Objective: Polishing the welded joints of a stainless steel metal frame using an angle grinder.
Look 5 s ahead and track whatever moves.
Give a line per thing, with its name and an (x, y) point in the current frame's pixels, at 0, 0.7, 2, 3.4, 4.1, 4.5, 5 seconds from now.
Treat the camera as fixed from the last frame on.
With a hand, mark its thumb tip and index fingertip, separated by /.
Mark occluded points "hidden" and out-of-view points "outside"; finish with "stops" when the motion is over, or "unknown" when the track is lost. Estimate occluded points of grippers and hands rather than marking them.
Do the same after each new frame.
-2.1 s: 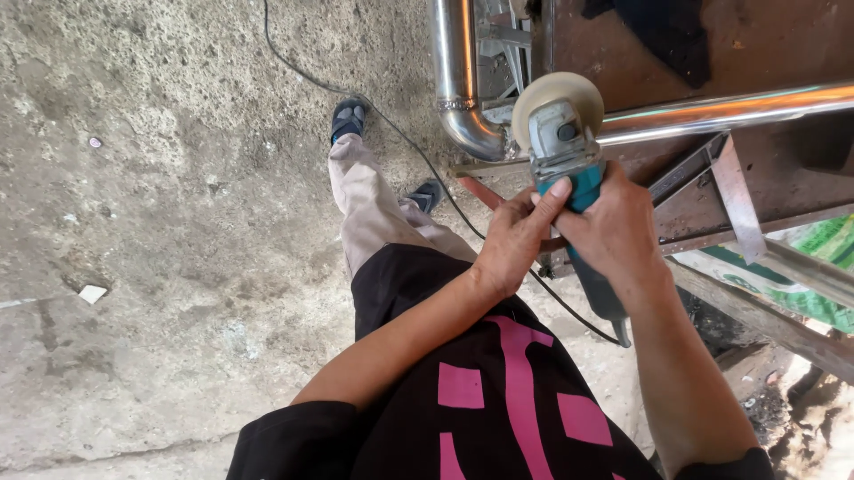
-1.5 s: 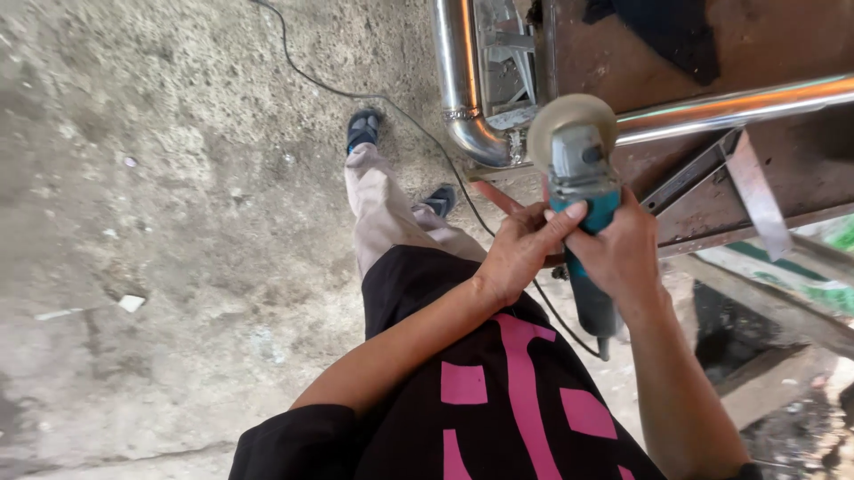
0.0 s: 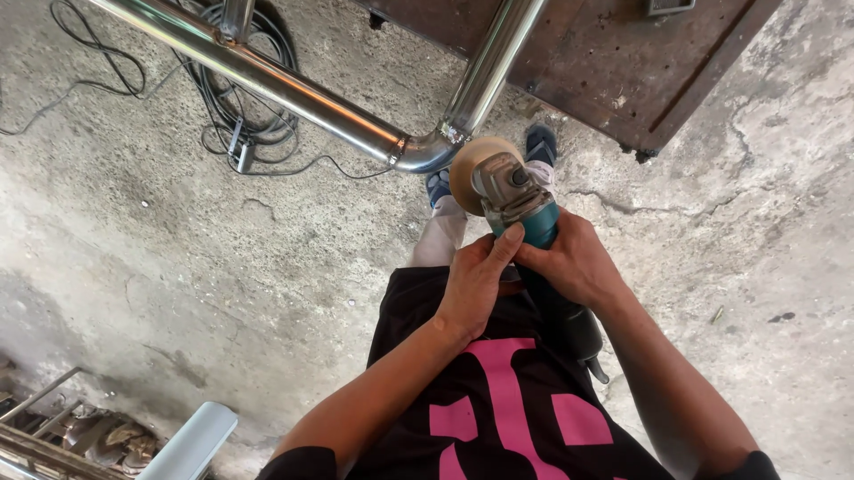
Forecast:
teal angle grinder: (528, 221) (523, 218) (508, 213) (529, 189) stops
left hand: (526, 223)/(526, 257) (520, 217)/(520, 258) (502, 209)/(509, 247) (543, 198)/(542, 192) (528, 201)/(530, 185) (528, 199)/(533, 182) (535, 202)/(538, 183)
right hand: (497, 249)/(525, 236) (498, 245)/(523, 237) (480, 246)/(501, 227) (514, 217)/(554, 192) (512, 215)/(547, 185) (515, 209)/(551, 179) (518, 208)/(548, 179)

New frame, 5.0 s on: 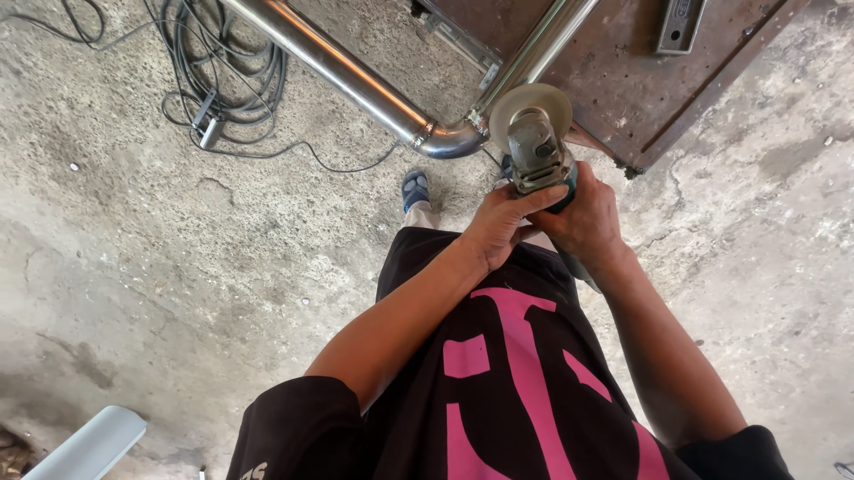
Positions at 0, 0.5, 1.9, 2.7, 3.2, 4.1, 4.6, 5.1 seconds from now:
teal angle grinder: (546, 180) (543, 184) (541, 180) (540, 189) (541, 187) (539, 215) (538, 210) (535, 202)
left hand: (561, 193)/(552, 182) (565, 195)/(551, 181) (563, 193)/(545, 182) (567, 199)/(546, 192) (564, 196)/(546, 191) (538, 220)/(526, 236) (535, 216)/(524, 233) (532, 206)/(528, 226)
right hand: (532, 203)/(562, 179) (525, 208)/(559, 182) (523, 199)/(556, 180) (518, 201)/(554, 188) (517, 198)/(552, 188) (509, 226)/(518, 235) (510, 226)/(515, 229) (509, 227)/(514, 228)

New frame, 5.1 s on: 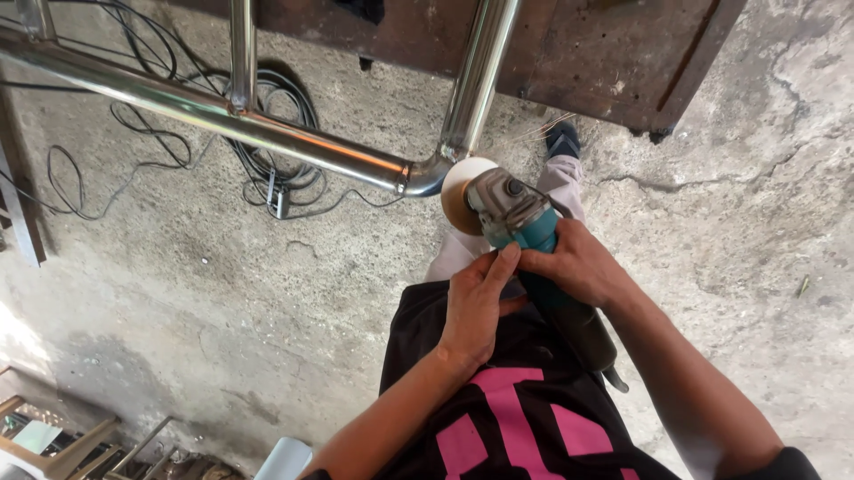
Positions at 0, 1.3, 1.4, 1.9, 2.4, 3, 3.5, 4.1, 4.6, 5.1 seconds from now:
teal angle grinder: (528, 231) (545, 230) (546, 230) (546, 228) (546, 228) (546, 227) (543, 229) (552, 223) (566, 248) (584, 274)
left hand: (516, 244)/(530, 255) (541, 243)/(534, 260) (541, 242)/(532, 259) (543, 241)/(534, 256) (541, 239)/(533, 252) (540, 239)/(535, 253) (535, 242)/(533, 254) (548, 237)/(536, 247) (559, 257)/(544, 259) (579, 285)/(562, 281)
right hand: (507, 263)/(521, 258) (517, 258)/(531, 264) (519, 257)/(533, 263) (521, 255)/(530, 259) (521, 256)/(531, 260) (519, 253)/(532, 257) (514, 256)/(528, 256) (521, 244)/(536, 251) (533, 263)/(544, 267) (554, 286)/(566, 281)

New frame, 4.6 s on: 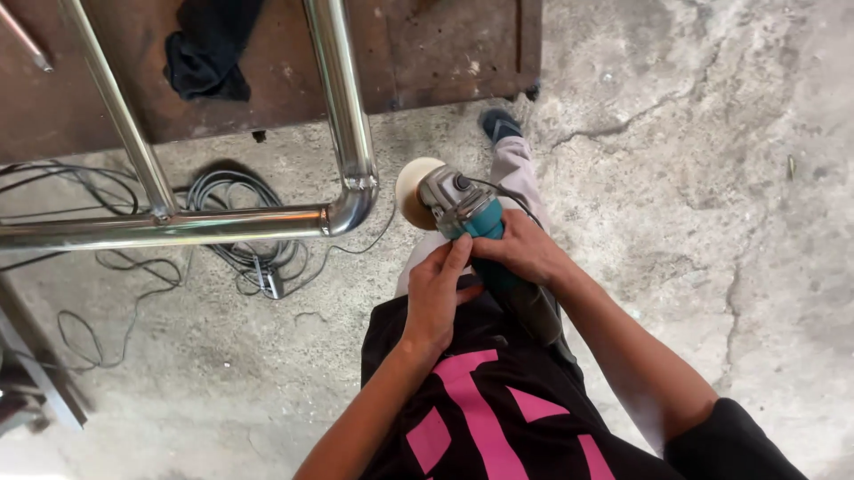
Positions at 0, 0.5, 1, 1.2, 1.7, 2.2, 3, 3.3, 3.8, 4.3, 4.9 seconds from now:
teal angle grinder: (480, 223) (508, 240) (471, 232) (460, 230) (452, 227) (452, 226) (447, 226) (442, 228) (432, 238) (429, 236) (431, 231)
left hand: (468, 235)/(471, 240) (499, 253)/(496, 254) (468, 249)/(459, 252) (457, 248)/(446, 250) (446, 245)/(437, 249) (444, 243)/(436, 245) (433, 239)/(437, 239) (426, 236)/(438, 245) (416, 245)/(434, 261) (408, 244)/(430, 263) (406, 237)/(431, 253)
right hand: (455, 249)/(473, 248) (485, 262)/(500, 253) (454, 247)/(464, 255) (445, 242)/(455, 256) (434, 236)/(444, 253) (428, 233)/(439, 250) (413, 235)/(434, 243) (409, 240)/(442, 237) (403, 247)/(431, 255) (405, 239)/(424, 257) (401, 240)/(421, 255)

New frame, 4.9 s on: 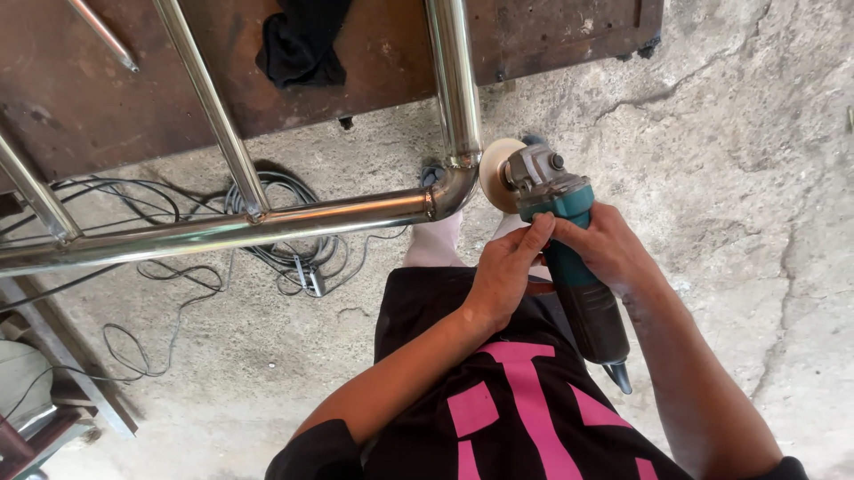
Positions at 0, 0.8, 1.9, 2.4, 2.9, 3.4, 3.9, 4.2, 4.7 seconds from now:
teal angle grinder: (563, 209) (563, 208) (526, 239) (525, 236) (542, 232) (559, 211) (548, 204) stops
left hand: (548, 217)/(556, 233) (548, 217)/(556, 235) (501, 248)/(528, 265) (499, 246)/(526, 260) (521, 242)/(539, 256) (564, 234)/(543, 230) (552, 237)/(525, 221) (541, 240)/(518, 225) (536, 240)/(515, 226)
right hand: (534, 221)/(547, 235) (528, 223)/(546, 232) (488, 260)/(528, 249) (484, 259)/(526, 251) (506, 246)/(527, 256) (539, 212)/(541, 238) (532, 198)/(532, 224) (528, 205)/(526, 227) (525, 212)/(525, 231)

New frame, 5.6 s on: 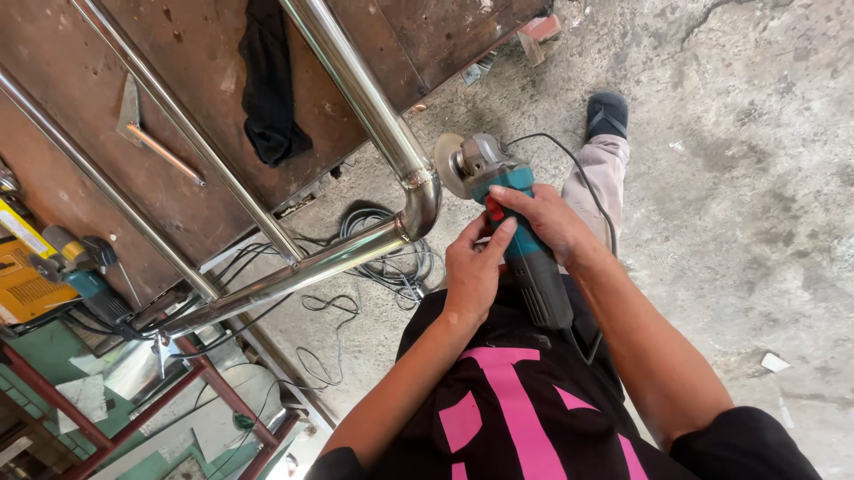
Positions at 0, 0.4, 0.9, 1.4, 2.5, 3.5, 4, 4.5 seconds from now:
left hand: (510, 221)/(495, 213) (507, 220)/(493, 213) (510, 225)/(490, 216) (508, 222)/(487, 216) (507, 217)/(482, 209) (495, 227)/(490, 216) (490, 229)/(496, 217) (493, 236)/(500, 218)
right hand: (482, 188)/(496, 211) (487, 189)/(495, 209) (494, 189)/(500, 210) (494, 187)/(499, 207) (494, 184)/(494, 204) (462, 204)/(491, 214) (463, 210)/(498, 213) (454, 213)/(498, 203)

